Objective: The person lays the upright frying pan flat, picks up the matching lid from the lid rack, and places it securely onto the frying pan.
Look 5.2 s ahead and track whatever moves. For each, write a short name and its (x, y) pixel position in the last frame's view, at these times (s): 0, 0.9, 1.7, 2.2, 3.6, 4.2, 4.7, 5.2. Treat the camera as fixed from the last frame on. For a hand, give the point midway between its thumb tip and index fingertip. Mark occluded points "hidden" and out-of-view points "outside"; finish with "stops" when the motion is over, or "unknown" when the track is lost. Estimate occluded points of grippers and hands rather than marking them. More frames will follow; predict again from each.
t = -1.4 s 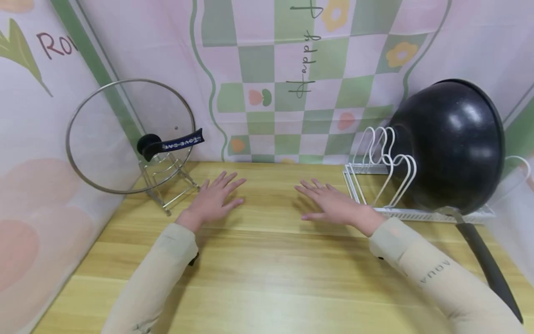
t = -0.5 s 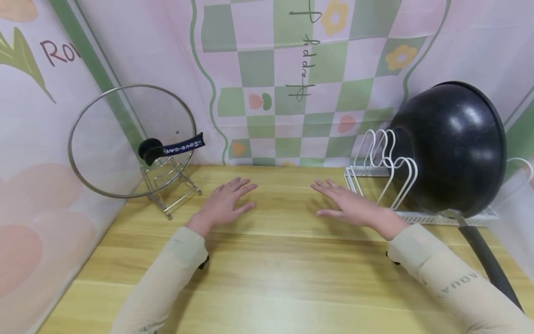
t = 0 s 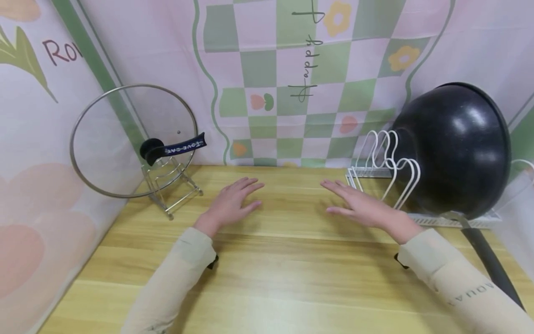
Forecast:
left hand: (273, 193) (288, 192) (297, 195) (306, 194) (337, 198) (348, 190) (361, 194) (372, 192)
right hand: (336, 195) (350, 186) (366, 178) (382, 170) (400, 157) (400, 161) stops

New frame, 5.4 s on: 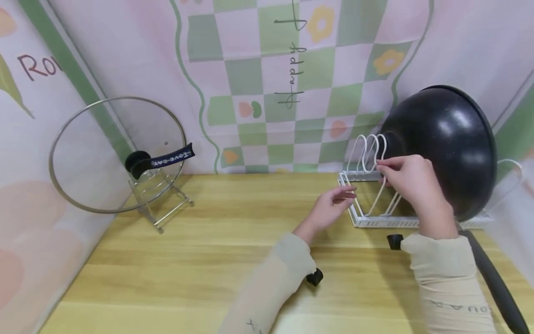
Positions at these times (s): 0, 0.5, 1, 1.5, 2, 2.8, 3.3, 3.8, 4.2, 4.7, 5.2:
black frying pan: (442, 157) (442, 157) (442, 157) (442, 157) (442, 157) (438, 154) (439, 155) (436, 155) (433, 158) (430, 157) (425, 157)
left hand: (366, 193) (386, 198) (389, 195) (391, 197) (389, 202) (386, 199) (384, 199) (381, 199) (378, 200) (374, 198) (370, 197)
right hand: (387, 166) (388, 166) (386, 166) (385, 170) (386, 169) (382, 166) (380, 166) (378, 167) (375, 167) (371, 165) (369, 162)

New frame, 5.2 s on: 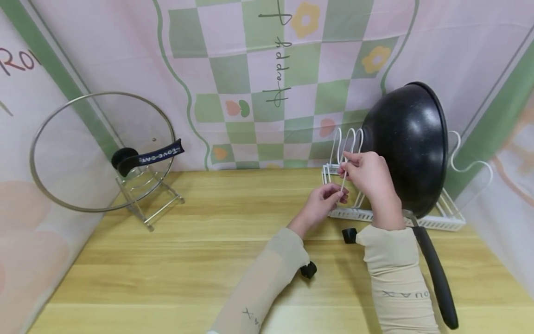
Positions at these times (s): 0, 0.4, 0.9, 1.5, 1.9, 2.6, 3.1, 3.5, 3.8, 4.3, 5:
black frying pan: (406, 153) (406, 153) (404, 153) (400, 154) (398, 153) (395, 154) (392, 154) (389, 153) (389, 154) (386, 154) (383, 154)
white wire pan rack: (387, 194) (387, 194) (386, 194) (384, 193) (383, 193) (381, 193) (379, 194) (378, 193) stops
left hand: (356, 192) (354, 192) (352, 192) (349, 191) (347, 191) (344, 190) (341, 190) (340, 190) (339, 190) (337, 189) (335, 188)
right hand: (355, 158) (352, 158) (350, 158) (347, 157) (345, 157) (341, 156) (339, 156) (337, 155) (336, 155) stops

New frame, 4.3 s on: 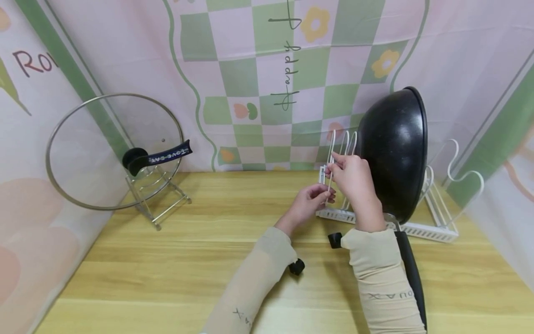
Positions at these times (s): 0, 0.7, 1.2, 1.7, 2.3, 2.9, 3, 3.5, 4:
black frying pan: (394, 158) (391, 158) (388, 157) (385, 158) (381, 157) (379, 157) (378, 157) stops
white wire pan rack: (384, 197) (382, 197) (380, 196) (378, 196) (375, 195) stops
left hand: (343, 192) (341, 192) (338, 191) (336, 189) (333, 188) (331, 187) stops
right hand: (342, 158) (339, 157) (336, 156) (335, 155) (332, 154) (330, 152) stops

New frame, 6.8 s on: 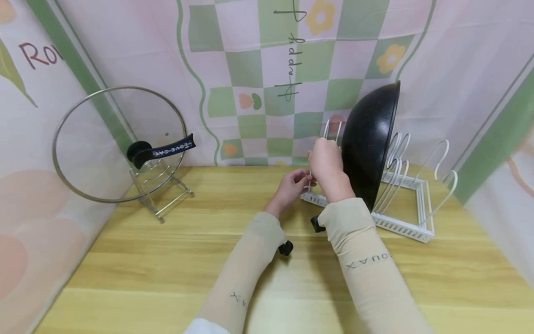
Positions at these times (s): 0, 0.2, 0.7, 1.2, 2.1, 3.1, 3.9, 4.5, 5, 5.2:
left hand: (324, 177) (324, 177) (324, 176) (324, 181) (315, 177) (317, 187) (329, 207) (346, 229) (364, 252) (373, 261)
right hand: (322, 151) (323, 153) (326, 156) (325, 154) (310, 170) (331, 199) (370, 214) (392, 221) (382, 223) (374, 228)

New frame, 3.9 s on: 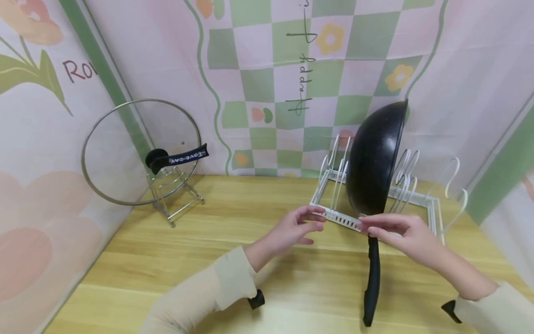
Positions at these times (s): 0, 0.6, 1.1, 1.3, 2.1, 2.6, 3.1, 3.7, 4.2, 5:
black frying pan: (374, 165) (374, 165) (374, 165) (374, 165) (373, 166) (373, 166) (375, 165) (376, 164) (382, 159) (385, 151)
left hand: (335, 219) (352, 242) (369, 266) (378, 276) (389, 289) (389, 289) (388, 289) (386, 287) (384, 284) (378, 278)
right hand: (376, 227) (399, 236) (389, 238) (381, 242) (379, 249) stops

